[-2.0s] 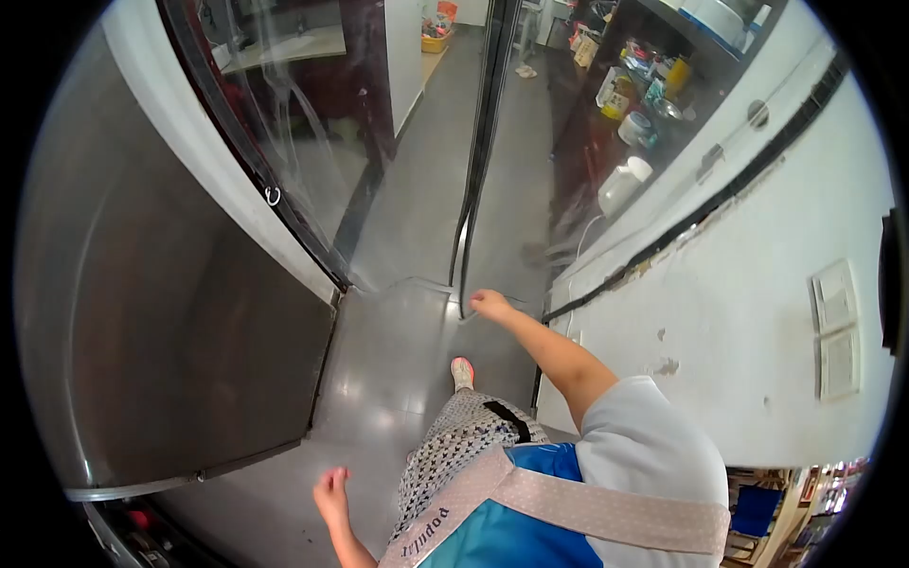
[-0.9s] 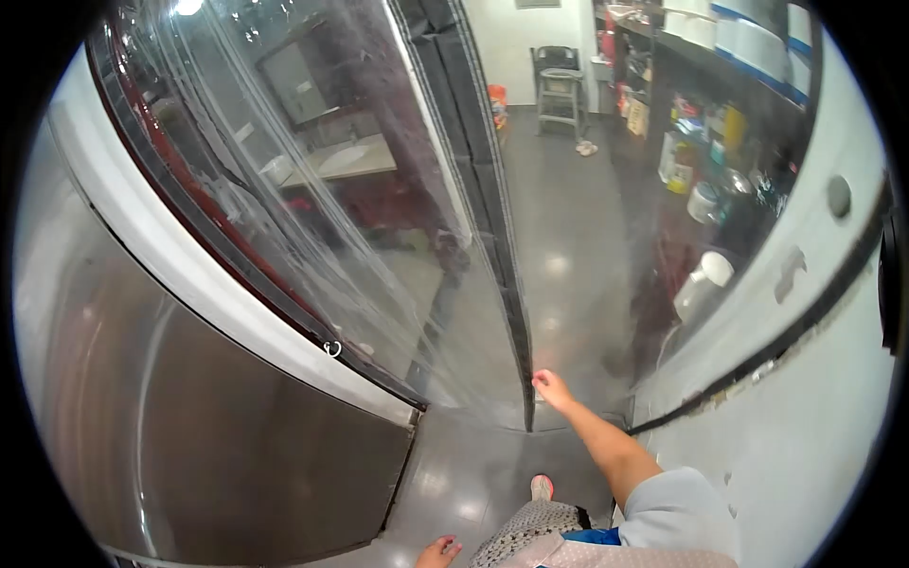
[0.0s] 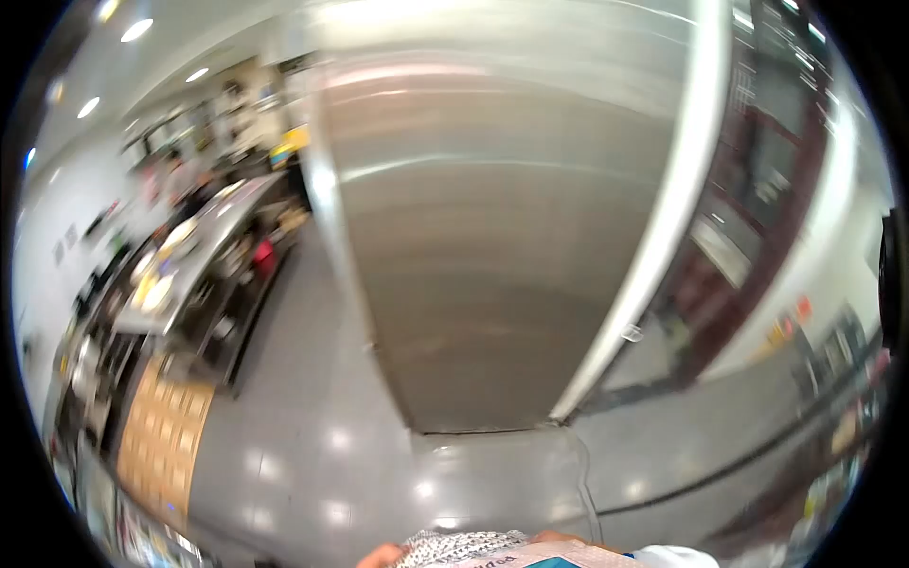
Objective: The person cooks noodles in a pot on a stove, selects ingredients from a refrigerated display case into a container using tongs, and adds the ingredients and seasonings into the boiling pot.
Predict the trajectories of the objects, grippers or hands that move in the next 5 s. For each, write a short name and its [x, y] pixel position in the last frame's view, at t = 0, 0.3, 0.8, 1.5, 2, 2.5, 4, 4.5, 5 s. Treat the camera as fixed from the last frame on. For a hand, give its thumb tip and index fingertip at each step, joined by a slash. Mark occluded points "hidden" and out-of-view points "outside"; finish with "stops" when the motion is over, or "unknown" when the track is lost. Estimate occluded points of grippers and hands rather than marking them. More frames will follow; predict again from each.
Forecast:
left hand: [412, 549]/[410, 552] [313, 565]/outside [261, 564]/outside [114, 484]/[110, 488] [109, 474]/[109, 486] [96, 446]/[99, 451] [87, 298]/[89, 300] [88, 274]/[89, 274] [92, 265]/[92, 266]
right hand: [522, 539]/[526, 543] [479, 493]/[482, 498] [355, 452]/[366, 455] [144, 407]/[147, 409] [149, 384]/[153, 384] [101, 374]/[105, 377] [108, 313]/[114, 318] [119, 272]/[121, 275] [91, 264]/[91, 266]

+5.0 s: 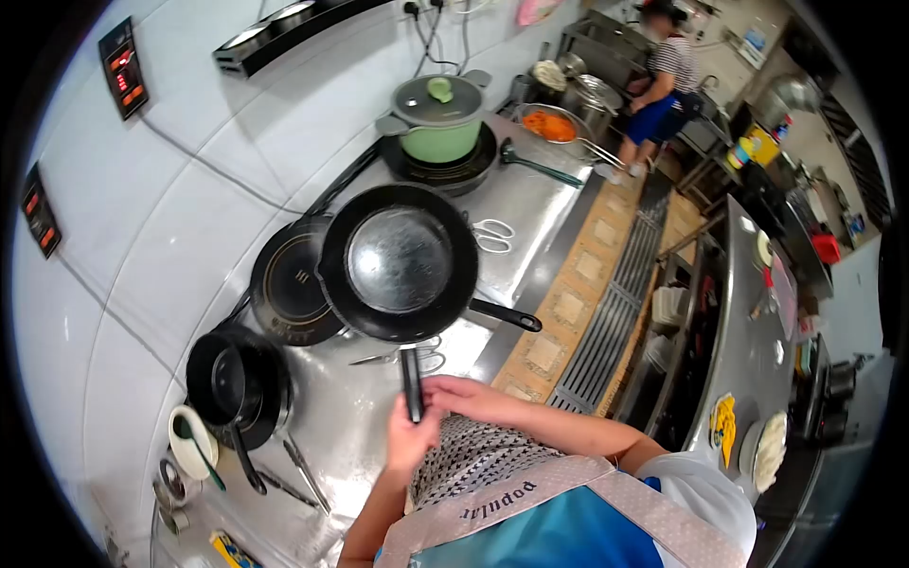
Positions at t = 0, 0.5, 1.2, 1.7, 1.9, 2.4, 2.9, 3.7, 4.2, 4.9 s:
black saucepan: [399, 263] [644, 382] [644, 484] hidden hidden hidden hidden hidden hidden hidden
black saucepan: [414, 285] [414, 285] [465, 281] [510, 277] [557, 274] [631, 233] [594, 134] [608, 198] [534, 289] [463, 351]
green plastic ladle: [424, 278] [424, 278] [489, 275] [542, 273] [563, 272] [639, 241] [601, 136] [620, 193] [547, 288] [438, 343]
dark green ladle with a blackish bowl: [534, 165] [534, 165] [534, 165] [534, 165] [534, 165] [534, 165] [534, 165] [534, 165] [540, 185] [239, 367]
left hand: [440, 405]/[429, 397] [485, 345]/[498, 355] [476, 330]/[475, 334] [554, 347]/[553, 361] [586, 357]/[584, 369] [644, 289]/[636, 291] [622, 174]/[617, 177] [671, 231]/[668, 239] [606, 337]/[597, 345] [537, 395]/[527, 395]
right hand: [431, 398]/[421, 394] [607, 437]/[606, 445] [633, 477]/[630, 479] [623, 476]/[620, 483] [642, 478]/[637, 487] [652, 429]/[648, 431] [668, 288]/[665, 288] [593, 183]/[585, 165] [590, 201]/[589, 198] [253, 371]/[252, 363]

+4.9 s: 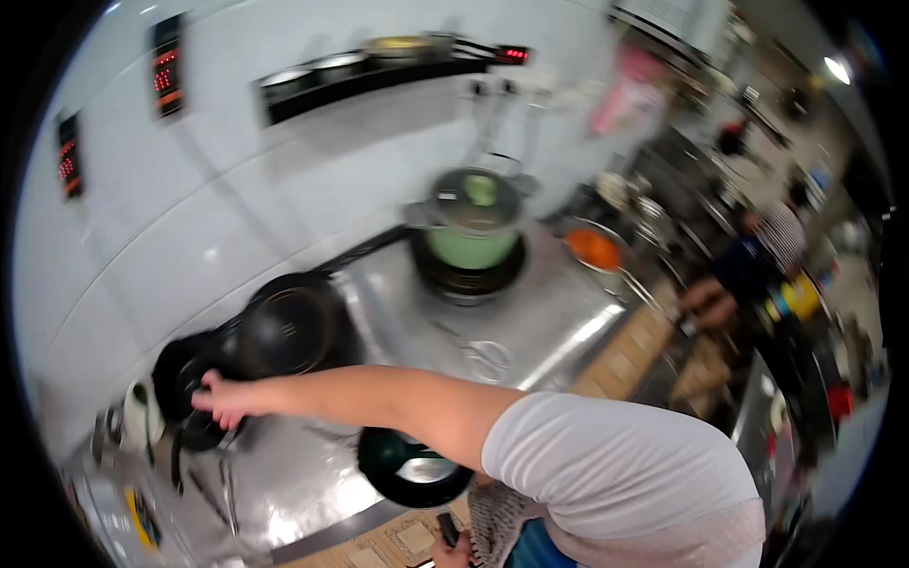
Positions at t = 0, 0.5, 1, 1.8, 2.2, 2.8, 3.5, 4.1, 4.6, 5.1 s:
black saucepan: [415, 461] [532, 350] [554, 302] stops
green plastic ladle: [391, 447] [558, 353] [582, 298] stops
long-handled steel dipper: [642, 200] [642, 200] [642, 200] [650, 193] [687, 189] [691, 198] [660, 220] [671, 219] [679, 212] [663, 211]
round steel stockpot lid: [654, 219] [654, 219] [654, 219] [654, 219] [653, 216] [654, 194] [677, 266] [685, 381] [682, 430] [665, 451]
left hand: [466, 533]/[457, 528] [572, 423]/[566, 430] [604, 347]/[596, 354] [694, 228]/[690, 226] [661, 212]/[655, 217] [663, 194]/[661, 196] [687, 262]/[688, 267] [691, 376]/[689, 375] [684, 427]/[686, 424] [667, 450]/[671, 449]
right hand: [201, 401]/[208, 391] [678, 372]/[667, 381] [685, 361]/[678, 373] [676, 227]/[674, 234] [712, 218]/[709, 220] [725, 228]/[721, 227] [698, 234]/[694, 232] [711, 237]/[705, 235] [725, 230]/[716, 227] [735, 223]/[722, 220]

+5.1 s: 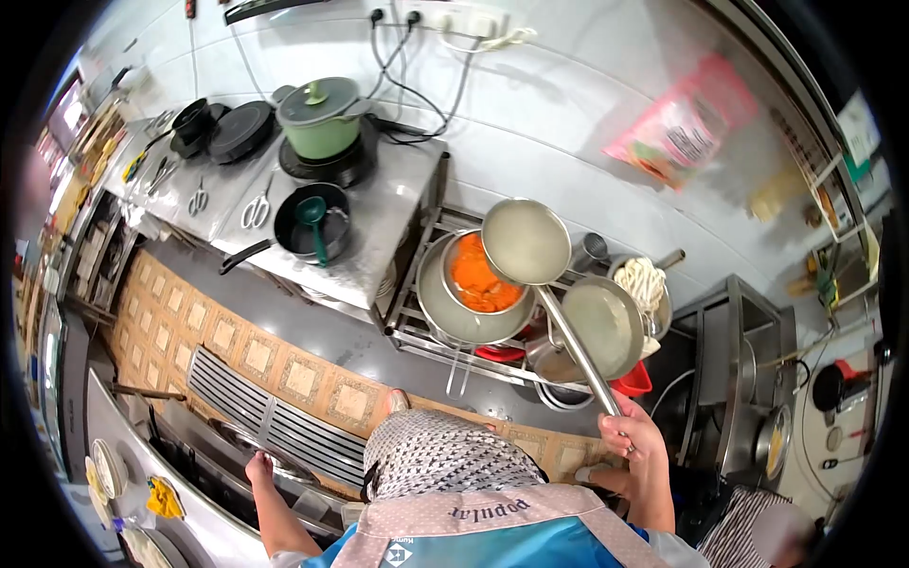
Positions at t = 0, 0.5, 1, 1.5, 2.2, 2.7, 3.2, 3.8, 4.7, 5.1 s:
long-handled steel dipper: [540, 280] [329, 217] [306, 211] [310, 203] [314, 187] [306, 184] [424, 217] [630, 333] [628, 333] [472, 236]
round steel stockpot lid: [266, 453] [242, 444] [247, 460] [250, 451] [255, 452] [255, 446] [254, 418] [284, 406] [280, 412] [282, 421]
left hand: [259, 448]/[260, 453] [240, 444]/[243, 444] [248, 460]/[248, 462] [252, 455]/[251, 457] [257, 454]/[257, 457] [254, 446]/[254, 449] [263, 421]/[259, 427] [290, 409]/[287, 414] [291, 407]/[291, 413] [278, 417]/[280, 421]
right hand: [607, 422]/[596, 390] [409, 317]/[403, 298] [372, 281]/[370, 264] [374, 274]/[371, 261] [377, 265]/[376, 237] [386, 281]/[380, 242] [467, 339]/[464, 312] [605, 417]/[622, 397] [624, 439]/[625, 421] [538, 372]/[530, 345]

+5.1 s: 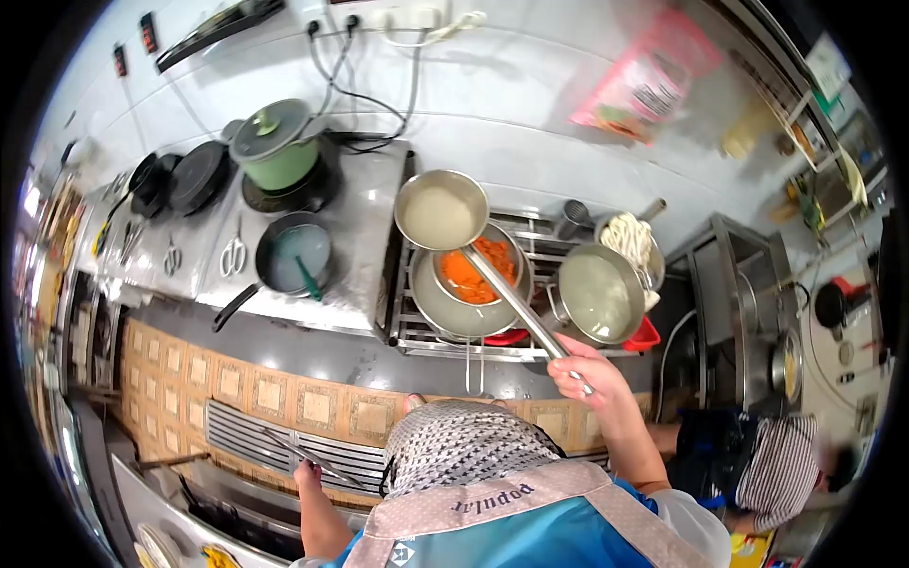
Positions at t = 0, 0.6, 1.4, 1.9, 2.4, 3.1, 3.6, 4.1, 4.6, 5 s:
long-handled steel dipper: [462, 241] [312, 222] [317, 207] [511, 247] [659, 300] [700, 336] [684, 315] [622, 272] stops
round steel stockpot lid: [313, 459] [313, 488] [301, 468] [332, 408] [480, 356] [614, 302] [611, 292] [602, 290] stops
left hand: [307, 456]/[310, 458] [310, 490]/[312, 494] [297, 465]/[300, 469] [334, 410]/[325, 416] [483, 364]/[468, 361] [615, 317]/[608, 304] [613, 304]/[611, 287] [493, 396]/[488, 378] [296, 455]/[289, 448] [222, 411]/[221, 406]
right hand: [558, 364]/[543, 338] [376, 310]/[375, 273] [381, 294]/[382, 263] [562, 371]/[556, 341] [647, 399]/[662, 373] [678, 416]/[679, 402] [668, 396]/[665, 382] [611, 352]/[621, 343] [336, 347]/[333, 349] [237, 292]/[237, 297]

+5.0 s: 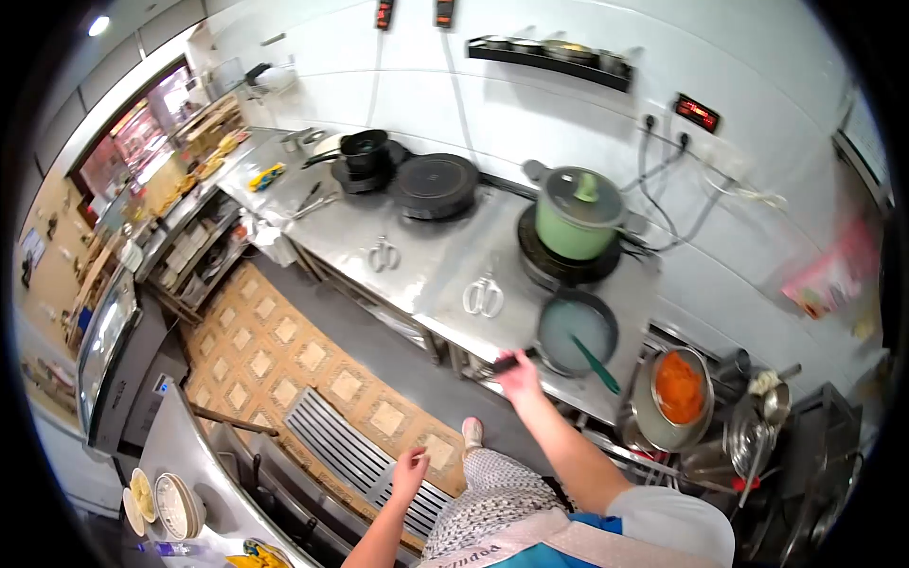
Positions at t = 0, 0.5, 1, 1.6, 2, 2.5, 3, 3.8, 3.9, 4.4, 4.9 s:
black saucepan: [577, 334] [564, 337] [460, 253] [424, 170] [423, 157] [426, 159] [436, 166] stops
green plastic ladle: [591, 358] [582, 350] [472, 255] [442, 172] [445, 158] [454, 164] [462, 175] stops
left hand: [428, 457]/[424, 449] [343, 336]/[345, 335] [349, 220]/[352, 219] [380, 166]/[395, 178] [374, 168]/[392, 180] [364, 197]/[371, 203] [338, 197]/[339, 201] [338, 209]/[342, 212] [339, 207]/[344, 210] [345, 213]/[351, 216] [346, 212]/[351, 216]
right hand: [519, 348]/[515, 353] [511, 369]/[521, 376] [399, 279]/[401, 284] [384, 188]/[387, 192] [395, 171]/[399, 175] [402, 172]/[402, 178] [419, 106]/[426, 104] [448, 22]/outside [447, 21]/outside [563, 52]/[572, 48] [572, 37]/[576, 37]

